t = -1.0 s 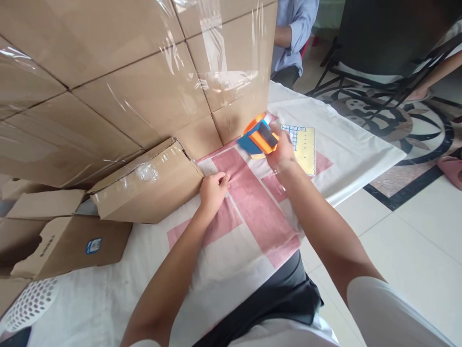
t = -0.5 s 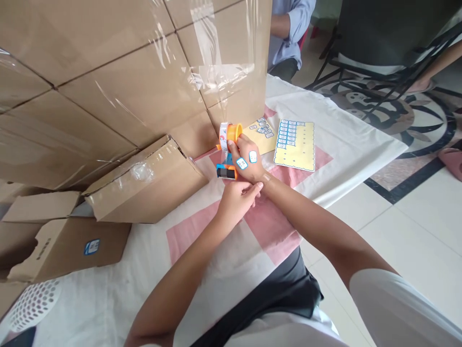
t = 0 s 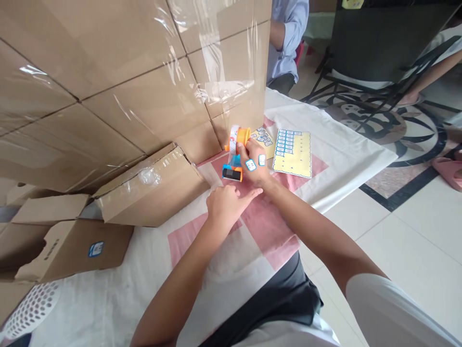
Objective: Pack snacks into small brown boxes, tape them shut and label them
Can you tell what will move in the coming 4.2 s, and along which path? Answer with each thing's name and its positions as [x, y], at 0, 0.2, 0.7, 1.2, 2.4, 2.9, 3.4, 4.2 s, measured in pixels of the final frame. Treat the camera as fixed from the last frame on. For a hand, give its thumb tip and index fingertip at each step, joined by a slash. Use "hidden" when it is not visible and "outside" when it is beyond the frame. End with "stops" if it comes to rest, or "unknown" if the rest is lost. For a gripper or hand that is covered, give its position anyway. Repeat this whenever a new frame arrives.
orange and blue tape dispenser: [235, 152] [242, 153] [283, 115] [269, 121] stops
small brown box with printed flap: [65, 244] [65, 244] [65, 244] [65, 244] [38, 255] [81, 300] [76, 281] [77, 270]
blue-bordered white label: [262, 160] [271, 162] [311, 117] [290, 146] [105, 241] [130, 242] [126, 246] [127, 235]
left hand: [258, 189]/[236, 203] [238, 180]/[225, 184] [195, 203]/[194, 198] [100, 244]/[86, 228] outside outside outside [36, 280]/[41, 267]
right hand: [239, 138]/[245, 155] [240, 146]/[248, 160] [286, 109]/[283, 116] [258, 153]/[256, 143] [15, 282]/[36, 222] [77, 282]/[68, 244] [82, 274]/[65, 236] [79, 262]/[47, 233]

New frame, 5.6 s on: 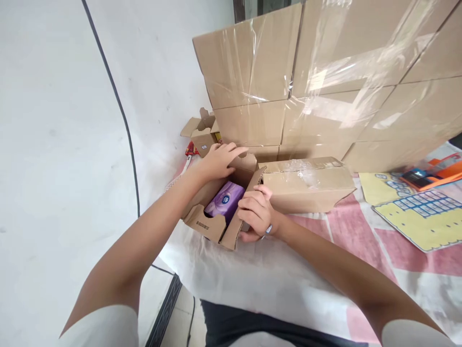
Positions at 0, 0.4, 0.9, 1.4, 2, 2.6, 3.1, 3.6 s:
small brown box with printed flap: [220, 204] [216, 209] [220, 206] [220, 205] [225, 210] [219, 205] [217, 207] [212, 215]
blue-bordered white label: [269, 229] [263, 204] [253, 212] [255, 196] [267, 191] [246, 198] [258, 194] [257, 230]
left hand: [230, 168]/[241, 157] [207, 184]/[218, 179] [224, 249]/[213, 208] [253, 241]/[254, 247] [214, 210]/[206, 221] [217, 198]/[199, 199] [206, 196]/[210, 198] [205, 214]/[199, 196]
right hand: [235, 233]/[237, 219] [230, 195]/[231, 171] [226, 195]/[226, 199] [233, 183]/[230, 187] [224, 201]/[222, 205] [230, 199]/[229, 190] [233, 196]/[230, 187] [219, 229]/[230, 189]

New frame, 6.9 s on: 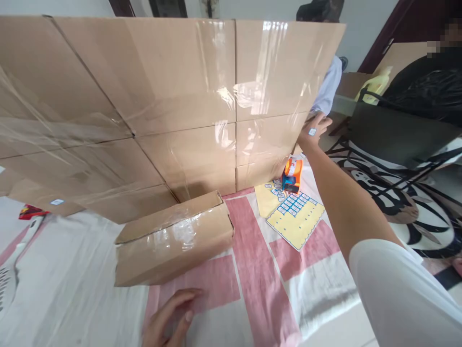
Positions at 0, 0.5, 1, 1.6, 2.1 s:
small brown box with tabbed flaps: [47, 198] [47, 198] [34, 200] [16, 203] [16, 203]
blue-bordered white label: [313, 132] [303, 172] [281, 261] [233, 264] hidden
left hand: [191, 309]/[198, 296] [47, 264]/[48, 277] unknown

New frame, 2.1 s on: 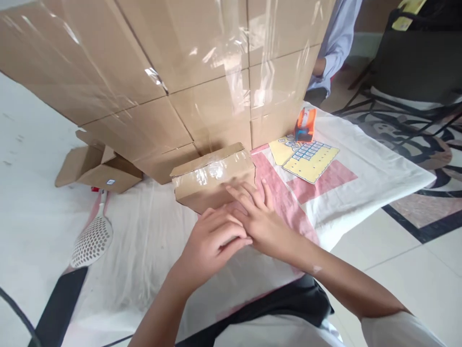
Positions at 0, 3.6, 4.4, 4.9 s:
small brown box with tabbed flaps: [101, 166] [75, 191] [196, 222] [193, 227]
red snack packet: [95, 189] [95, 189] [95, 189] [88, 161]
left hand: [245, 233]/[242, 239] [89, 204]/[83, 197] [107, 192]/[92, 185] [79, 172]/[72, 168]
right hand: [235, 230]/[223, 213] [228, 197]/[234, 205] [233, 178]/[222, 175] unknown

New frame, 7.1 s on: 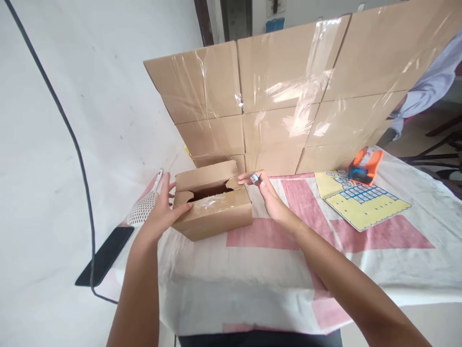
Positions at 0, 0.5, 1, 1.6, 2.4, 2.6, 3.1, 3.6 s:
blue-bordered white label: [254, 177] [254, 179] [250, 166] [253, 199] [258, 203] [261, 208] [264, 217] [264, 212]
left hand: [193, 200]/[169, 174] [207, 203]/[193, 184] [208, 199]/[177, 162] [207, 198]/[205, 188] [206, 195]/[203, 187] [207, 195]/[204, 187] [250, 230]/[250, 222] [265, 231]/[261, 235]
right hand: [262, 179]/[247, 181] [260, 181]/[249, 180] [255, 166]/[250, 172] [253, 197]/[256, 204] [250, 205]/[256, 211] [251, 204]/[255, 211] [255, 205]/[266, 204] [265, 187]/[271, 194]

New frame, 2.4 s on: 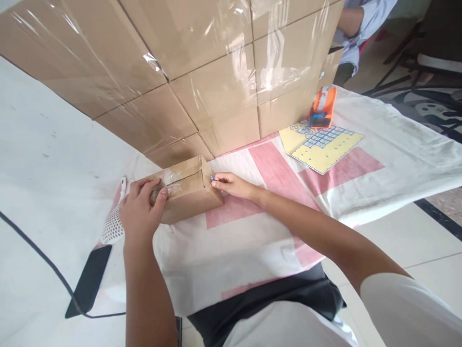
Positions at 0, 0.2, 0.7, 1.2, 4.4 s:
small brown box with tabbed flaps: [180, 191] [183, 190] [176, 193] [176, 193] [440, 58]
blue-bordered white label: [212, 178] [217, 183] [219, 191] [217, 186] hidden
left hand: [164, 188]/[161, 180] [165, 188]/[162, 180] [214, 207]/[214, 200] [221, 204]/[220, 209] [268, 185]/[278, 182]
right hand: [211, 183]/[224, 186] [212, 181]/[222, 187] [215, 181]/[229, 176] [225, 160]/[234, 165] [416, 128]/outside

